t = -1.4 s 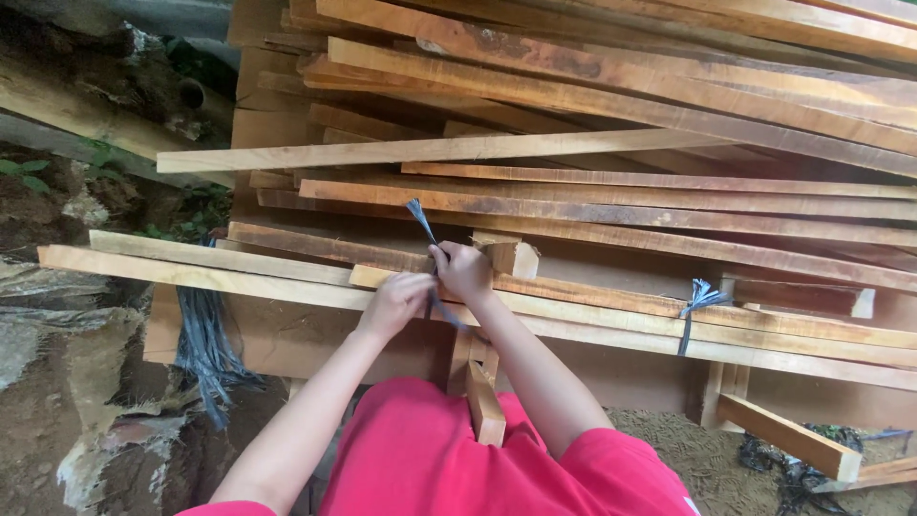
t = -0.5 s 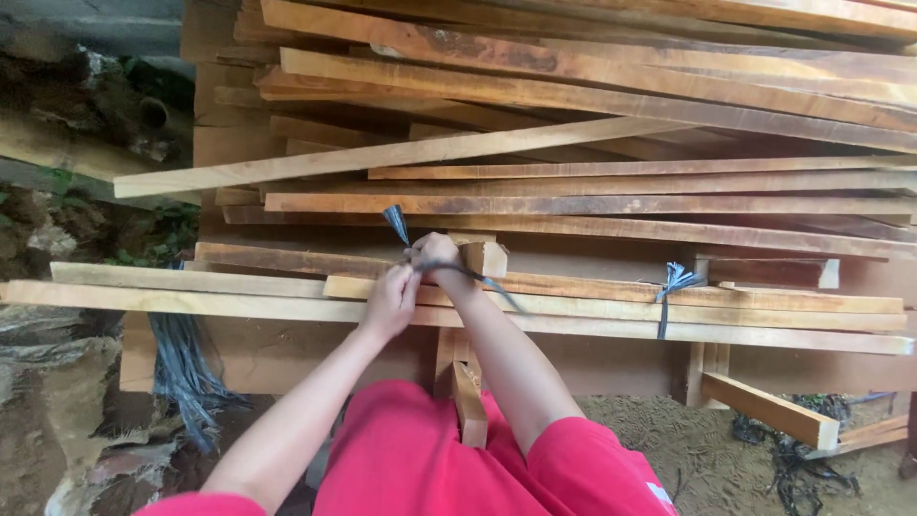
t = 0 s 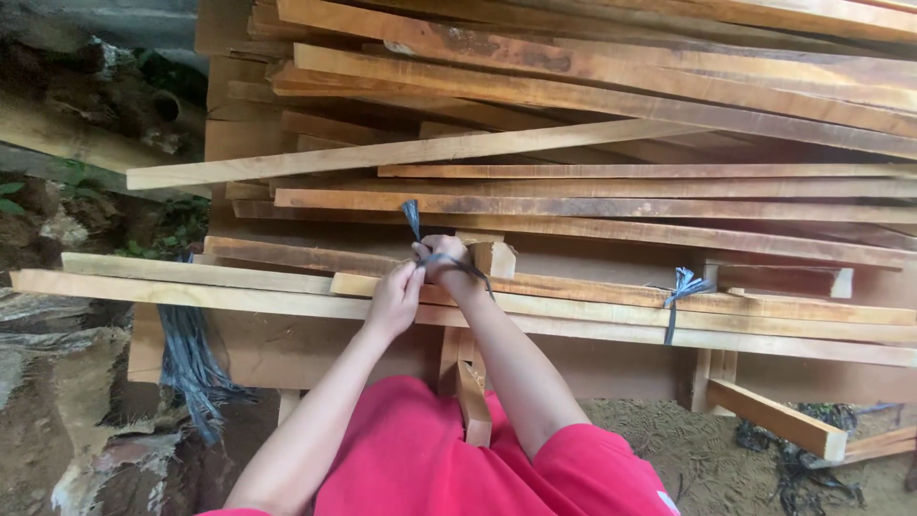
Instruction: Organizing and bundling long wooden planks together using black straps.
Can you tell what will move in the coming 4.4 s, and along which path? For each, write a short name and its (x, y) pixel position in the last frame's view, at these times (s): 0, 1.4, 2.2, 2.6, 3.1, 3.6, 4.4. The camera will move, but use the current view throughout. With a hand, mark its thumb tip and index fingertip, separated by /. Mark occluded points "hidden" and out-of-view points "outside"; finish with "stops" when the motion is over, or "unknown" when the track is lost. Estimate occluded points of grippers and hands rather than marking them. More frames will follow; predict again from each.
left hand: (421, 270)/(419, 289) (424, 286)/(421, 303) (408, 262)/(411, 249) (407, 264)/(405, 257) (407, 265)/(404, 260) (407, 266)/(406, 261) (405, 259)/(405, 245)

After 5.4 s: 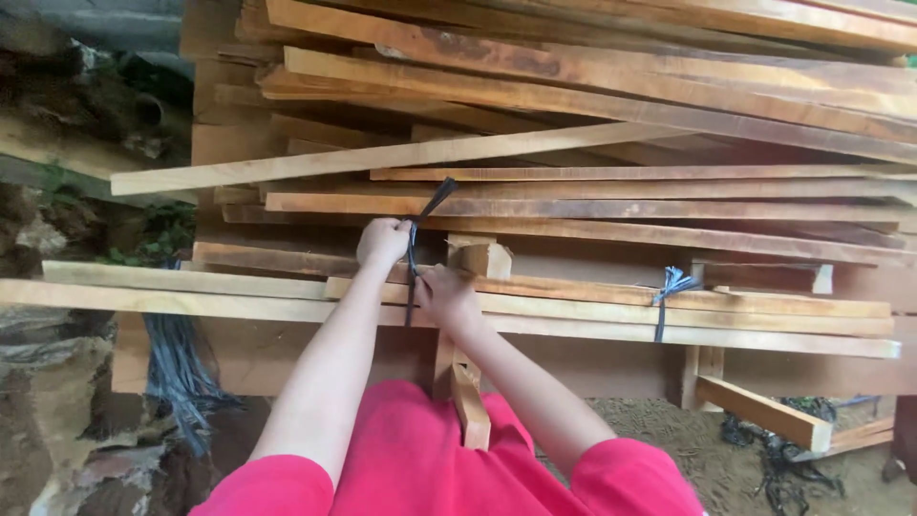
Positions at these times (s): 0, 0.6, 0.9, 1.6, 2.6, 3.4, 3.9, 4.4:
left hand: (409, 225)/(410, 234) (407, 212)/(411, 228) (406, 212)/(412, 232) (404, 210)/(407, 230) (398, 311)/(403, 247) (397, 309)/(402, 245) (413, 315)/(407, 238) (450, 313)/(448, 247)
right hand: (420, 282)/(427, 293) (412, 276)/(412, 273) (426, 263)/(420, 263) (414, 285)/(414, 295) (435, 318)/(422, 250) (433, 314)/(422, 247) (463, 321)/(470, 271) (519, 322)/(525, 251)

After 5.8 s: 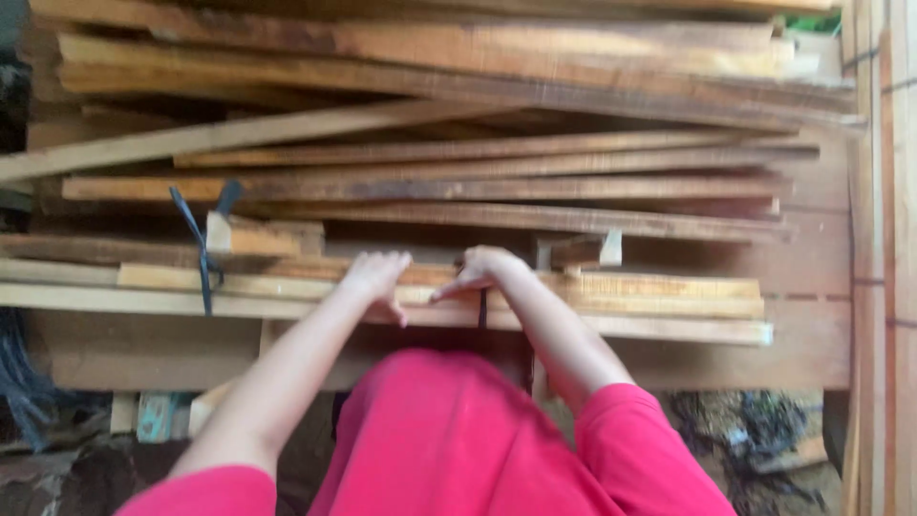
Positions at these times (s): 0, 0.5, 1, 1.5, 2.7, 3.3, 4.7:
bundle of long wooden planks: (287, 288) (299, 296) (285, 326) (283, 325) (274, 336) (285, 297) (290, 291)
black plastic strap: (205, 258) (211, 279) (174, 365) (162, 371) (168, 375) (187, 285) (192, 257)
left hand: (404, 326)/(408, 258) (411, 328)/(415, 270) (398, 357)/(409, 308) (400, 357)/(411, 309) (378, 387)/(369, 391) (319, 310)/(346, 320) (317, 304)/(341, 299)
right hand: (436, 301)/(461, 277) (438, 309)/(452, 283) (436, 365)/(438, 313) (434, 366)/(440, 311) (418, 376)/(422, 315) (414, 326)/(421, 283) (427, 305)/(446, 272)

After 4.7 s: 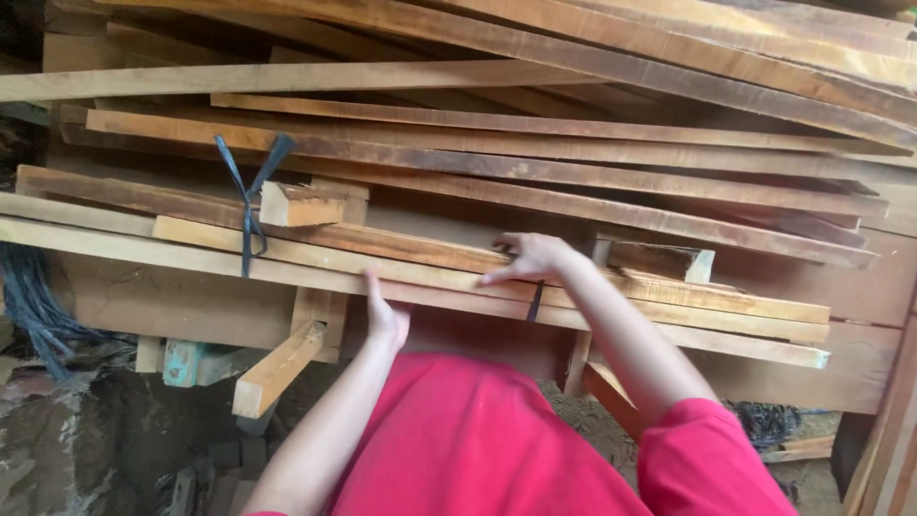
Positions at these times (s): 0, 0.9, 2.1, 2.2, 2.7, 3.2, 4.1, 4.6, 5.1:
bundle of long wooden planks: (332, 257) (324, 260) (318, 259) (323, 271) (375, 367) outside (856, 438) (839, 377) (847, 359)
black plastic strap: (249, 215) (244, 215) (227, 219) (222, 233) (240, 335) (516, 484) (915, 371) (902, 304) outside
left hand: (359, 272)/(379, 268) (324, 276)/(342, 274) (315, 265)/(341, 266) (315, 269)/(348, 266) (369, 414)/(420, 329) outside/(592, 500) outside/(846, 469) (889, 420)/(786, 391) (856, 375)/(762, 352)
right hand: (481, 285)/(497, 250) (492, 291)/(506, 266) (505, 280)/(524, 257) (518, 291)/(542, 254) (661, 468)/(698, 383) outside outside outside outside

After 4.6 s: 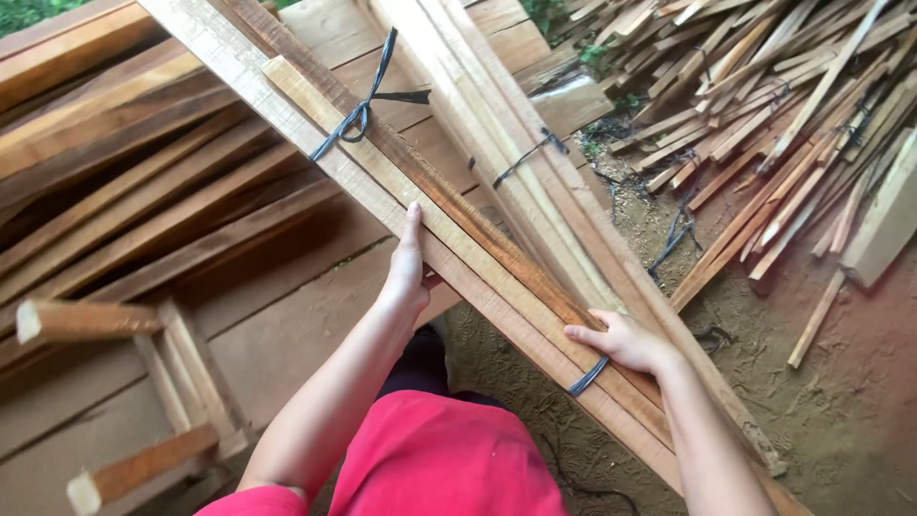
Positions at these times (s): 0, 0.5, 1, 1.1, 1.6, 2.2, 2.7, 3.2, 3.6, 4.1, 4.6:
bundle of long wooden planks: (408, 193) (426, 171) (422, 158) (423, 158) (418, 162) (421, 160) (425, 155) (422, 157) (417, 161) (420, 157) (426, 152)
black plastic strap: (360, 112) (401, 92) (405, 89) (408, 90) (407, 95) (413, 92) (413, 82) (413, 86) (410, 90) (412, 84) (421, 79)
left hand: (417, 201)/(421, 231) (423, 181)/(420, 211) (417, 167)/(408, 198) (424, 159)/(410, 196) (428, 158)/(408, 198) (425, 196)/(393, 201) (417, 186)/(389, 176) (408, 184)/(390, 171) (404, 181)/(373, 178) (417, 189)/(389, 178) (428, 182)/(393, 171)
right hand: (575, 330)/(583, 330) (528, 325)/(546, 325) (522, 299)/(529, 307) (516, 299)/(521, 309) (504, 298)/(506, 311) (491, 312)/(521, 283) (538, 385)/(499, 390) (557, 410)/(514, 400) (560, 414)/(520, 399) (558, 419)/(512, 397) (553, 411)/(513, 392)

